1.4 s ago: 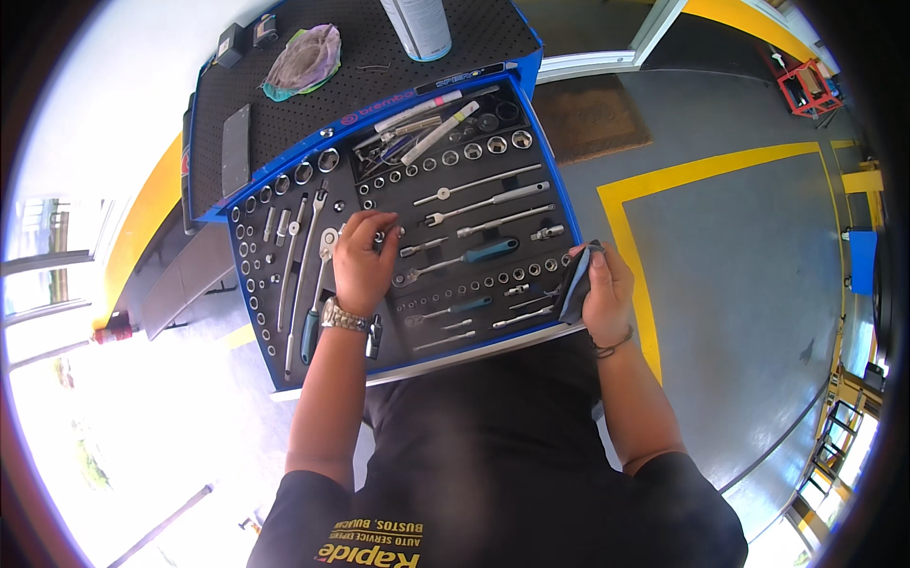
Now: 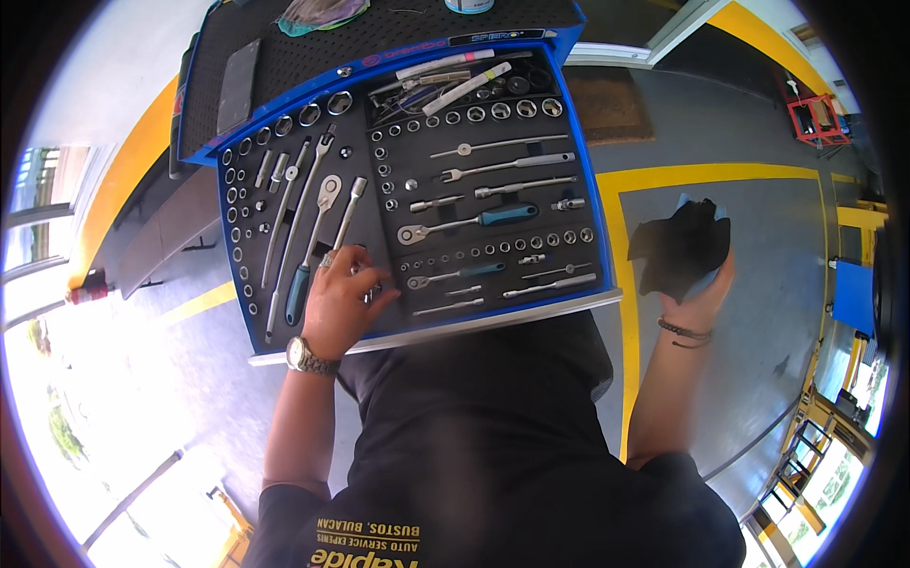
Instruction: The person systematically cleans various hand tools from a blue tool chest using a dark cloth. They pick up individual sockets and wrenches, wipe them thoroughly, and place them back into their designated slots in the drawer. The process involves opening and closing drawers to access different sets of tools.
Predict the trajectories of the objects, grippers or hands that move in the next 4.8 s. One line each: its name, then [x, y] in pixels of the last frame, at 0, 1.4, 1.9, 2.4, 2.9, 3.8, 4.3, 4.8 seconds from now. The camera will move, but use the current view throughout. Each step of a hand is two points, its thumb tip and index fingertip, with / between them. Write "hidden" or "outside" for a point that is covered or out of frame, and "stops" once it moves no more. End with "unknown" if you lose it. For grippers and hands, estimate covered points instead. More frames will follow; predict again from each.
dark blue-grey cloth: [680, 248] [609, 269] [601, 270] [599, 269] stops
long thin chrome extension bar: [448, 307] [407, 249] [389, 252] [389, 252] [389, 252] [394, 248] [462, 302] [460, 309]
left hand: [389, 295]/[384, 280] [425, 284]/[424, 264] [466, 315]/[455, 307] [449, 300]/[452, 298] [452, 298]/[453, 292] [369, 275]/[368, 267] [448, 306]/[453, 295] [440, 312]/[430, 302]
right hand: [714, 236]/[698, 212] [634, 239]/[620, 232] [627, 241]/[616, 234] [618, 241]/[607, 233] [615, 241]/[607, 228] stops

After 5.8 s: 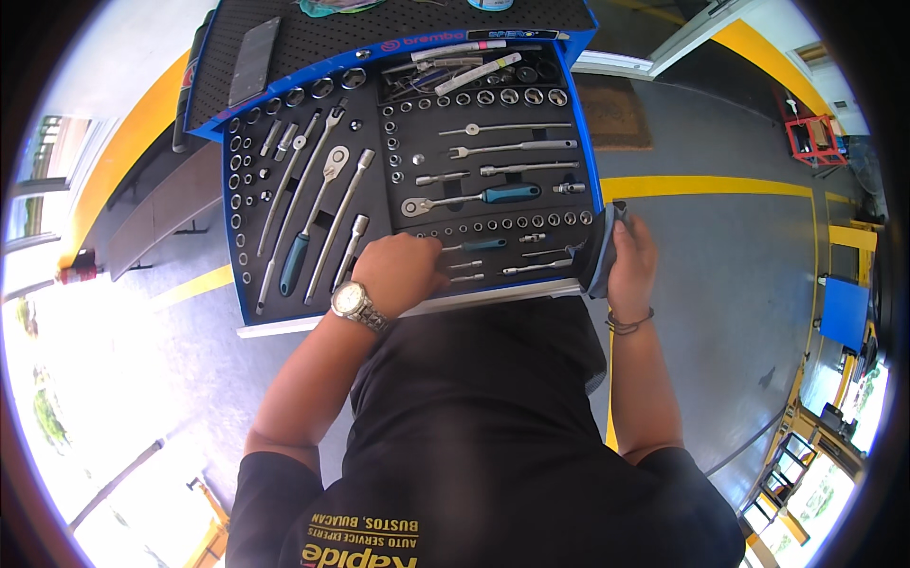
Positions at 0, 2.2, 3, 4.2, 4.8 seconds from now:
short chrome extension bar: [466, 264] [466, 264] [473, 257] [475, 301] [463, 250]
left hand: [443, 279]/[422, 269] [455, 272]/[448, 266] [455, 268]/[446, 266] [470, 323]/[470, 301] [446, 260]/[451, 250]

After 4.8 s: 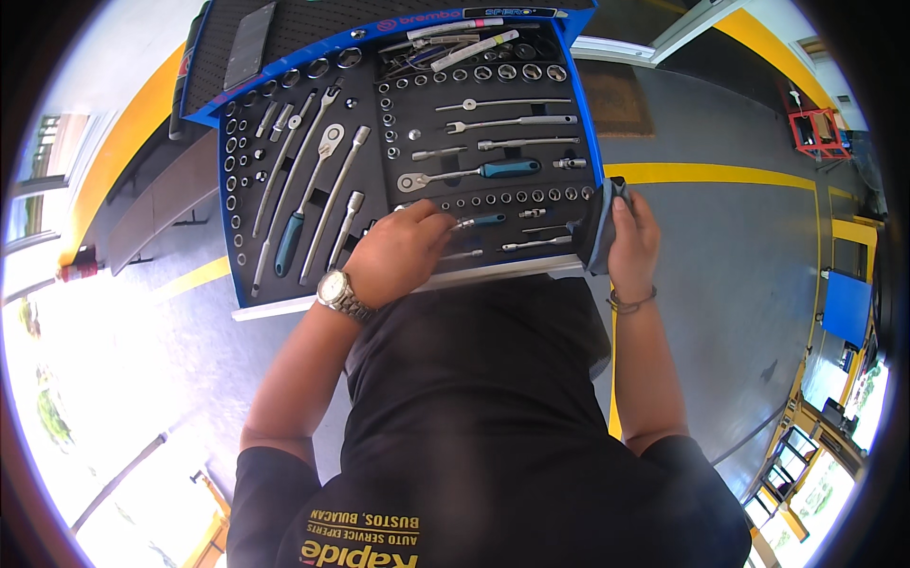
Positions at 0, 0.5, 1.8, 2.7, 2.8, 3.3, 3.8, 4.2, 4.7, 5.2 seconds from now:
dark blue-grey cloth: [601, 226] [600, 227] [642, 241] [590, 223] [568, 227] [505, 286] [606, 254] [566, 231] [556, 213] [643, 198]
small chrome flex-head handle: [537, 243] [537, 243] [570, 240] [428, 191] [421, 197] [435, 222] [349, 235] [477, 261] [525, 264] [593, 252]
left hand: [443, 235]/[449, 225] [442, 253]/[446, 247] [532, 243]/[524, 244] [450, 222]/[472, 218] [453, 226]/[474, 209] [403, 221]/[432, 189] [263, 214]/[328, 195] [458, 207]/[499, 240] [508, 234]/[524, 259] [564, 296]/[543, 287]
right hand: [619, 202]/[608, 193] [618, 201]/[607, 194] [683, 219]/[660, 208] [653, 196]/[607, 165] [642, 190]/[583, 152] [506, 269]/[496, 255] [656, 202]/[614, 194] [628, 195]/[595, 146] [573, 188]/[575, 144] [683, 166]/[661, 148]

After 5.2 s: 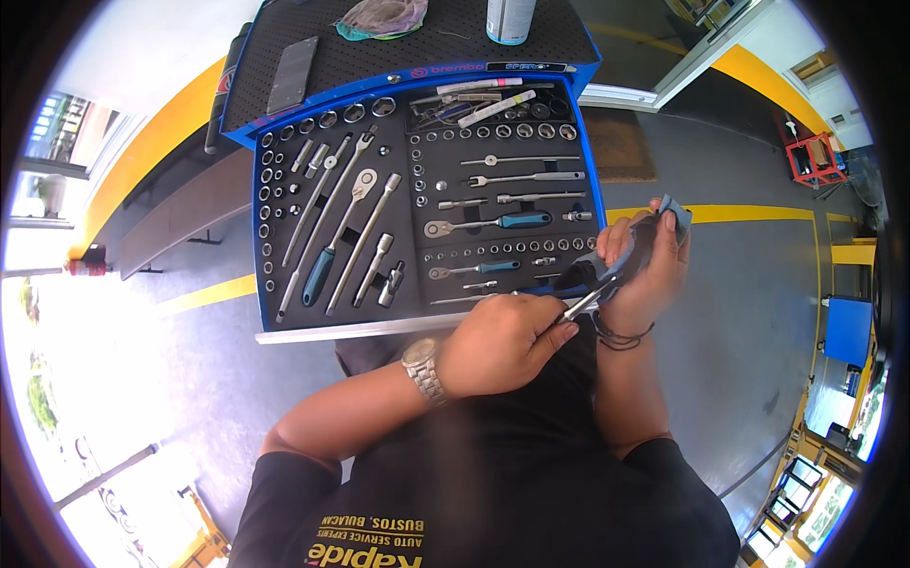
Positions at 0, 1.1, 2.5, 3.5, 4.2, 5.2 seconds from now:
dark blue-grey cloth: [637, 248] hidden hidden hidden hidden [588, 239]
small chrome flex-head handle: [594, 295] [565, 284] hidden hidden hidden [553, 287]
left hand: [569, 333]/[551, 326] [533, 288]/[514, 298] [533, 281]/[527, 265] [539, 279]/[542, 265] [545, 285]/[570, 273] [271, 279]/[258, 268]
right hand: [671, 219]/[654, 204] [585, 309]/[592, 285] [577, 315]/[590, 287] [578, 313]/[591, 287] [578, 315]/[589, 288] [599, 242]/[607, 222]

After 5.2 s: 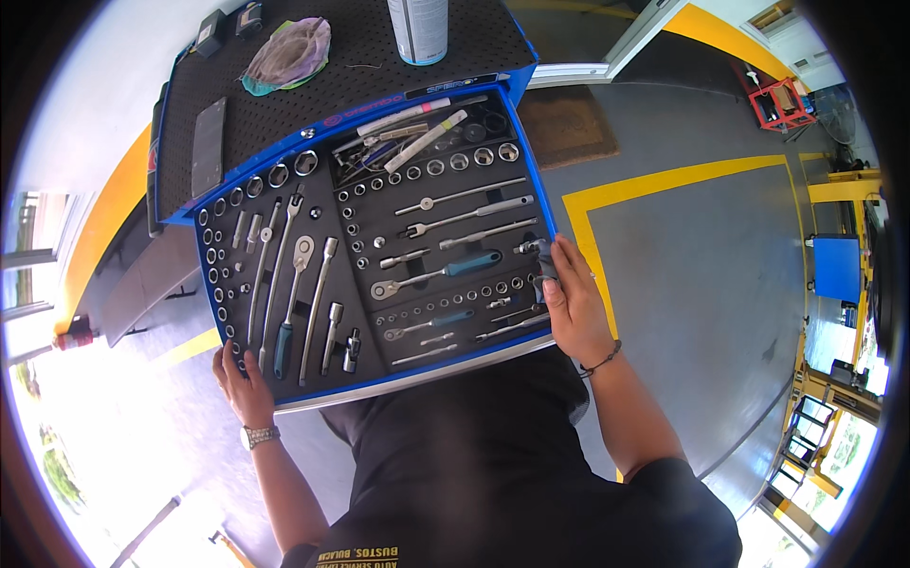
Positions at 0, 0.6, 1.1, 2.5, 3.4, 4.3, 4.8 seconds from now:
dark blue-grey cloth: [545, 270] [573, 285] [586, 285] [528, 300] [459, 160] [321, 270] [254, 280]
blue drawer of sockets and ratchets: [373, 248] [359, 255] [353, 262] [335, 149] [337, 168] [327, 212] [342, 197]
left hand: [241, 353]/[227, 343] [244, 359]/[234, 351] [248, 373]/[247, 368] [257, 184]/[294, 188] [241, 252]/[264, 230] [241, 313]/[264, 291] [254, 335]/[273, 296]
right hand: [556, 274]/[565, 245] [567, 289]/[578, 259] [578, 293]/[587, 276] [555, 283]/[547, 278] [464, 181]/[471, 138] [307, 277]/[295, 253] [241, 321]/[210, 297]

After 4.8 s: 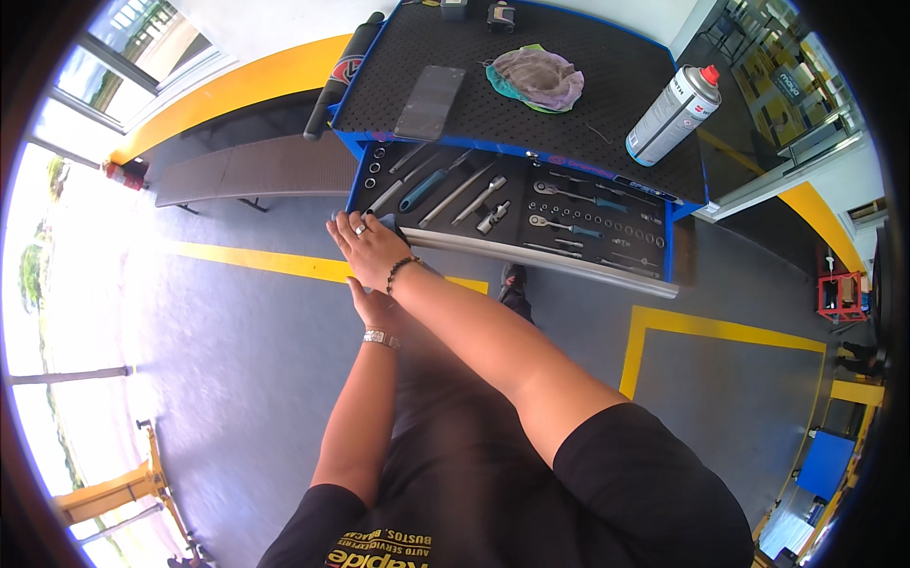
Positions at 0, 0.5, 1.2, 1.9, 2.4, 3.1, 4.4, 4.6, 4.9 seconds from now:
dark blue-grey cloth: [390, 230] [585, 277] [522, 261] [384, 227] [546, 272] [608, 362] [655, 337] [679, 345] [633, 362]
blue drawer of sockets and ratchets: [512, 210] [516, 212] [516, 212] [516, 212] [516, 212] [512, 197] [528, 166] stops
blue drawer of wrenches: [582, 209] [582, 209] [582, 209] [582, 209] [582, 209] [582, 209] [540, 261] [532, 277] [509, 295]
left hand: [346, 278]/[384, 255] [369, 261]/[397, 257] [445, 299]/[468, 298] [395, 312]/[421, 314] [382, 288]/[411, 290] [449, 219]/[459, 226] [432, 302]/[439, 313] [435, 323]/[429, 330] [422, 325]/[416, 323]
right hand: [352, 258]/[337, 219] [578, 292]/[580, 260] [503, 276]/[497, 242] [343, 234]/[350, 228] [552, 270]/[563, 263] [638, 339]/[620, 335] [685, 342]/[680, 321] [707, 353]/[698, 330] [668, 356]/[655, 343]

